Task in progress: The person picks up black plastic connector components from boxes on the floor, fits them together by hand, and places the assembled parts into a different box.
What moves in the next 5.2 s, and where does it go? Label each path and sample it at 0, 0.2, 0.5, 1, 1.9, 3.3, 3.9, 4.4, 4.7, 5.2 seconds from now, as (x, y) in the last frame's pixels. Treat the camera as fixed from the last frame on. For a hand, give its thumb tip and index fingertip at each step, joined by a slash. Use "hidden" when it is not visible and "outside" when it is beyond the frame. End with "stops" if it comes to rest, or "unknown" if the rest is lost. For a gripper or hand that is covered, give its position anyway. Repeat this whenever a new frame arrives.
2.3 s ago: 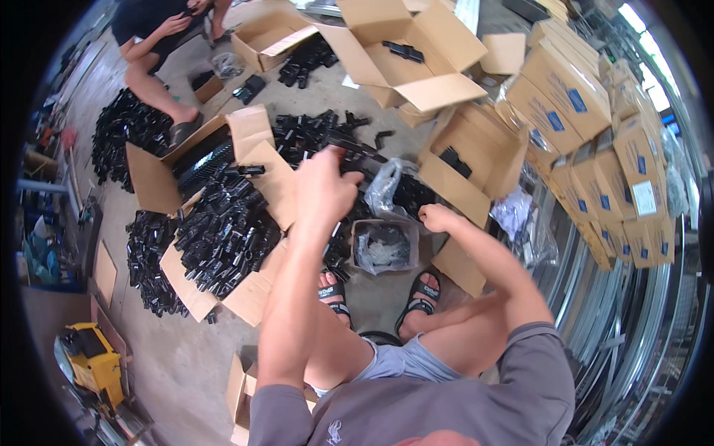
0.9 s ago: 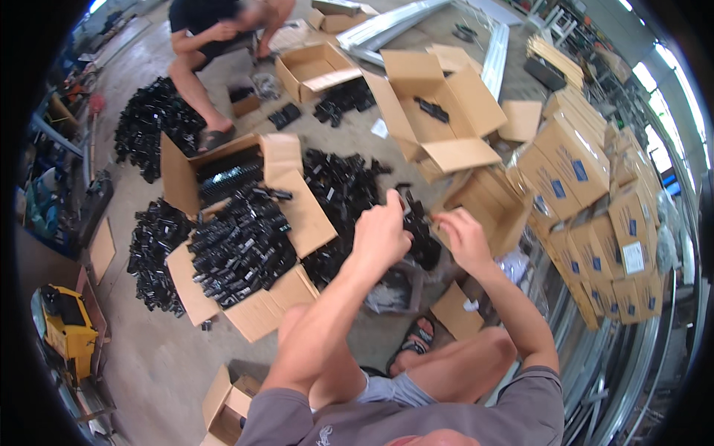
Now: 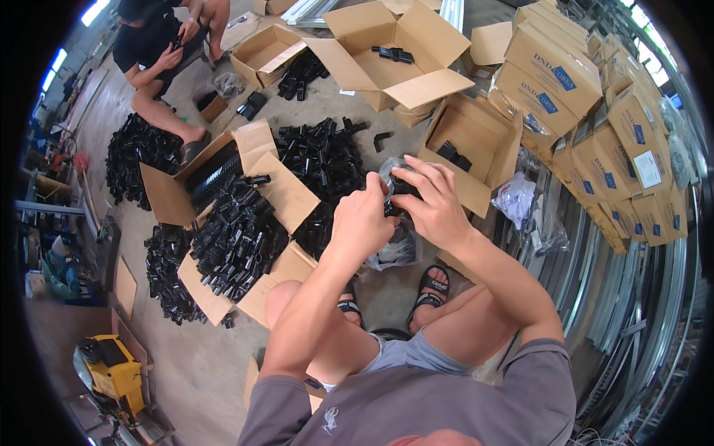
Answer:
black T-shaped pipe connector: (394, 198) (395, 199) (389, 202) (391, 180) (404, 183) (343, 141) (346, 142) (362, 137) (365, 148) (390, 160)
left hand: (393, 223)/(379, 192) (393, 223)/(380, 193) (394, 225)/(378, 199) (394, 204)/(386, 181) (396, 194)/(394, 185) (342, 157)/(343, 154) (344, 155)/(346, 153) (357, 153)/(358, 151) (365, 162)/(360, 158) (396, 182)/(387, 171)
right hand: (405, 203)/(405, 199) (408, 206)/(406, 202) (412, 205)/(404, 197) (417, 195)/(406, 186) (433, 186)/(427, 185) (388, 252)/(387, 250) (369, 254)/(373, 251) (379, 238)/(382, 235) (404, 173)/(402, 163) (409, 171)/(407, 161)

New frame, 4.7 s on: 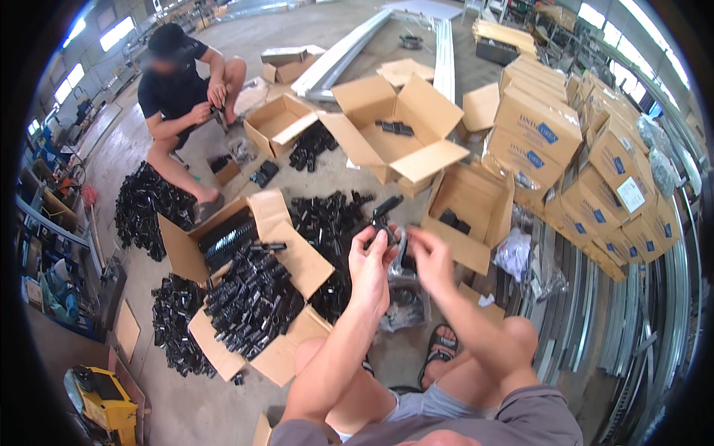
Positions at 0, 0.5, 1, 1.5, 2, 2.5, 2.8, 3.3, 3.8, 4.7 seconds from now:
black T-shaped pipe connector: (380, 220) (403, 230) (416, 230) (420, 232) (421, 231) (428, 234) (424, 234) stops
left hand: (381, 232)/(376, 229) (409, 248)/(400, 239) (424, 247)/(410, 238) (428, 250)/(414, 242) (428, 252)/(414, 242) (434, 253)/(420, 243) (430, 254)/(417, 243) stops

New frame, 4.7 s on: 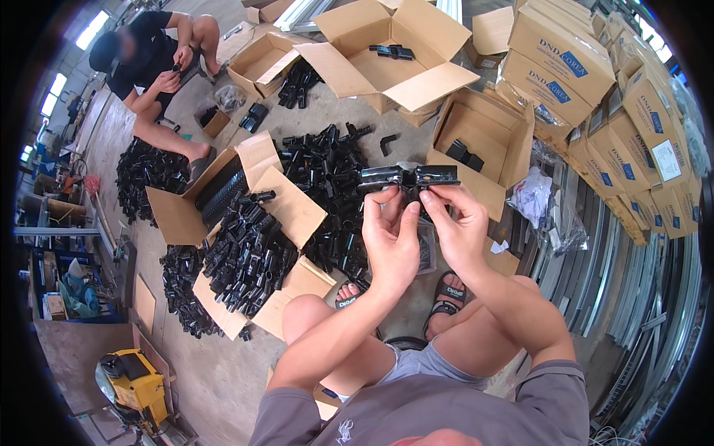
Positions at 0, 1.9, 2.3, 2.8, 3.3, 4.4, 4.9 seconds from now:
black T-shaped pipe connector: (408, 180) hidden hidden hidden hidden (432, 186) (430, 192)
left hand: (416, 203)/(401, 192) (362, 199)/(343, 184) (342, 213)/(323, 198) (348, 221)/(331, 206) (353, 224)/(337, 207) (437, 214)/(424, 195) (436, 219)/(422, 197)
right hand: (426, 197)/(428, 186) (342, 194)/(342, 181) (317, 203)/(319, 191) (330, 203)/(331, 194) (343, 198)/(343, 190) (451, 194)/(443, 183) (448, 197)/(443, 191)

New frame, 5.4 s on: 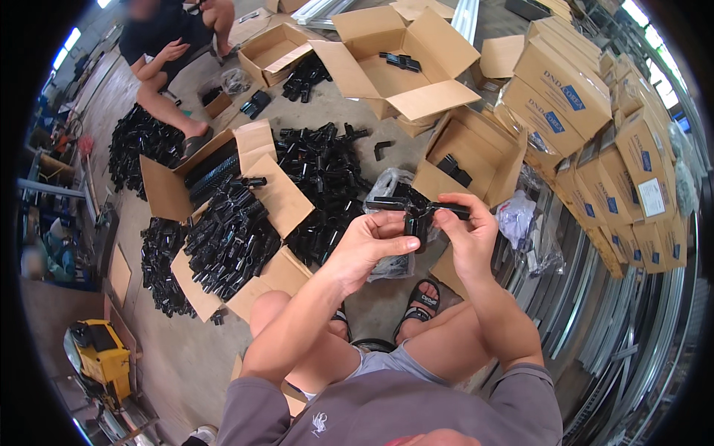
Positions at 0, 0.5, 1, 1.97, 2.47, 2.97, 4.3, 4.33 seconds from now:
black T-shaped pipe connector: (417, 212) (410, 222) (405, 208) (360, 187) (387, 203) (397, 211) (386, 210) (386, 211)
left hand: (414, 243)/(412, 215) (413, 255)/(420, 233) (400, 228)/(412, 222) (376, 208)/(381, 197) (401, 222)/(396, 190) (403, 216)/(407, 202) (390, 217)/(391, 192) (390, 218)/(390, 192)
right hand: (436, 212)/(441, 195) (425, 226)/(439, 193) (418, 227)/(420, 213) (462, 156)/(460, 158) (465, 178)/(466, 178) (455, 182)/(454, 183) (417, 247)/(417, 223) (416, 248)/(416, 224)

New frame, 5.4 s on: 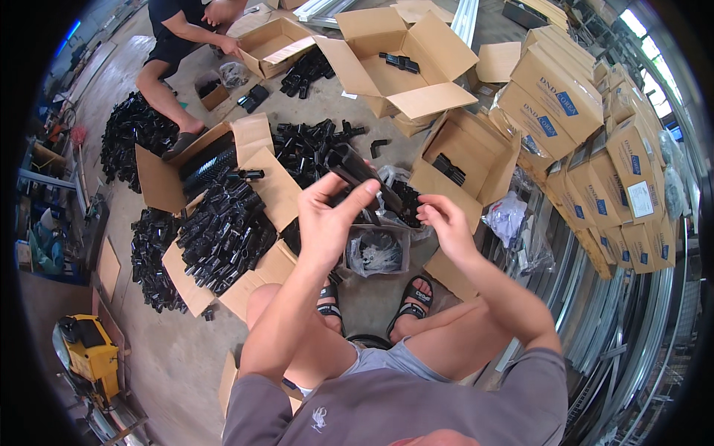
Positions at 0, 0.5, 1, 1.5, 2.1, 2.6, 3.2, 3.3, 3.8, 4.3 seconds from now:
black T-shaped pipe connector: (364, 181) (366, 167) (381, 179) (369, 172) (381, 209) (393, 203) (389, 197) (393, 195) (402, 202) (378, 205)
left hand: (375, 185)/(370, 168) (383, 181)/(379, 174) (392, 190)/(387, 184) (383, 182)/(377, 184) (389, 227)/(392, 203) (405, 227)/(405, 205) (395, 211)/(388, 186) (391, 211)/(382, 186) (388, 190)/(402, 191) (365, 181)/(388, 191)
right hand: (428, 208)/(421, 199) (409, 197)/(413, 190) (407, 198)/(414, 195) (409, 179)/(411, 173) (417, 208)/(423, 201) (420, 210)/(419, 196) (401, 205)/(397, 196) (391, 195)/(391, 197) (409, 183)/(395, 184) (420, 167)/(406, 169)

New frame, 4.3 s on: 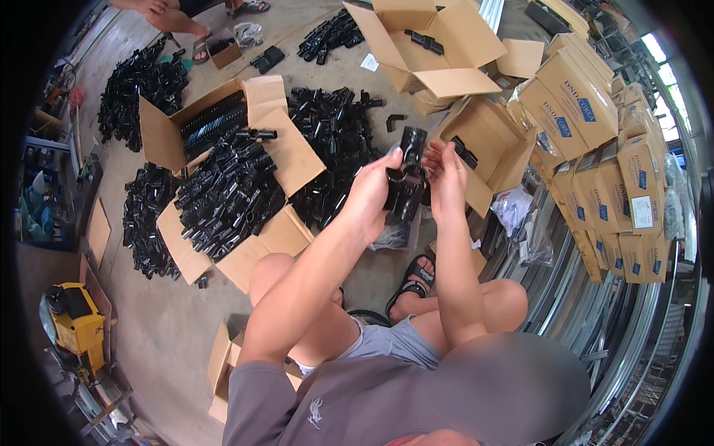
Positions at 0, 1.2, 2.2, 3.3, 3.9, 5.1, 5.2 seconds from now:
black T-shaped pipe connector: (407, 176) (417, 178) (444, 186) (486, 171) (435, 164) (435, 166) (438, 172)
left hand: (397, 150)/(418, 163) (407, 155)/(425, 165) (436, 168)/(442, 177) (465, 160)/(466, 162) (424, 166)/(418, 157) (419, 165)/(422, 163) (424, 178)/(427, 179)
right hand: (448, 144)/(432, 145) (447, 165)/(447, 155) (460, 183)/(452, 174) (492, 157)/(488, 158) (440, 183)/(439, 189) (448, 182)/(445, 191) (450, 186)/(452, 200)

